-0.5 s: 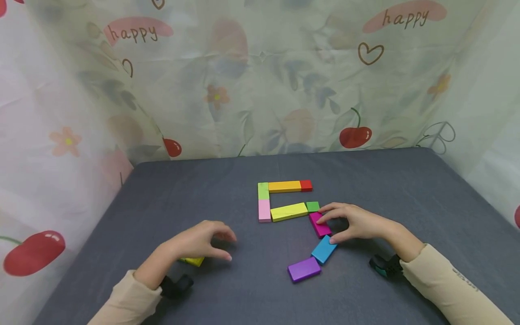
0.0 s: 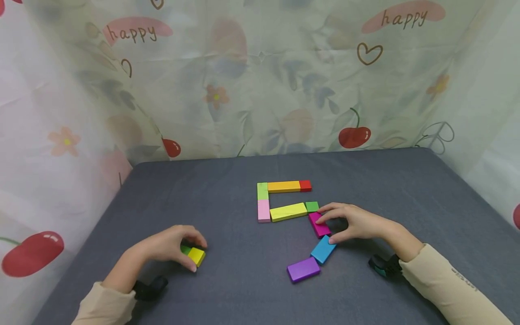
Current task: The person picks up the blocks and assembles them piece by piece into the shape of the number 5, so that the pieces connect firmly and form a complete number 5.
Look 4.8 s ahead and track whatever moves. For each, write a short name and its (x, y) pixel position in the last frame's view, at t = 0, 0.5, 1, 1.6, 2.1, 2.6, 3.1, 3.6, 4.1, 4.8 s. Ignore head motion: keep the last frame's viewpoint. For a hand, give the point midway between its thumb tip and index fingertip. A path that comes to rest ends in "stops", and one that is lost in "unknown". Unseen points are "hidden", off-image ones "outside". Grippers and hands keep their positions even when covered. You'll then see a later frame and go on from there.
small yellow square block: (196, 256) (197, 255) (216, 248) (242, 251) (260, 258) (268, 263) (276, 268) (278, 271) stops
left hand: (205, 254) (202, 255) (222, 249) (247, 251) (263, 257) (272, 262) (279, 267) (282, 272) stops

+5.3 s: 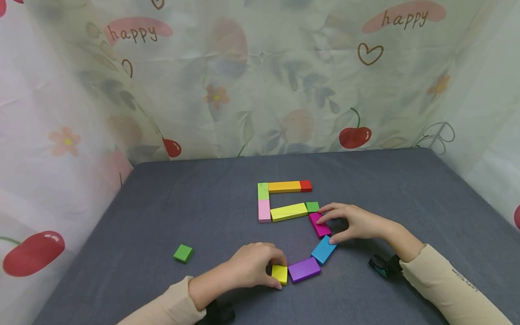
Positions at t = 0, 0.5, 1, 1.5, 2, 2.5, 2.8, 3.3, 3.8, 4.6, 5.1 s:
small green square block: (184, 254) (184, 254) (184, 254) (184, 254) (184, 254) (184, 254) (184, 254) (187, 252) (200, 251) (237, 262) (251, 264)
left hand: (283, 274) (283, 274) (278, 266) (249, 250) (220, 240) (198, 244) (190, 249) (192, 251) (206, 250) (242, 260) (256, 263)

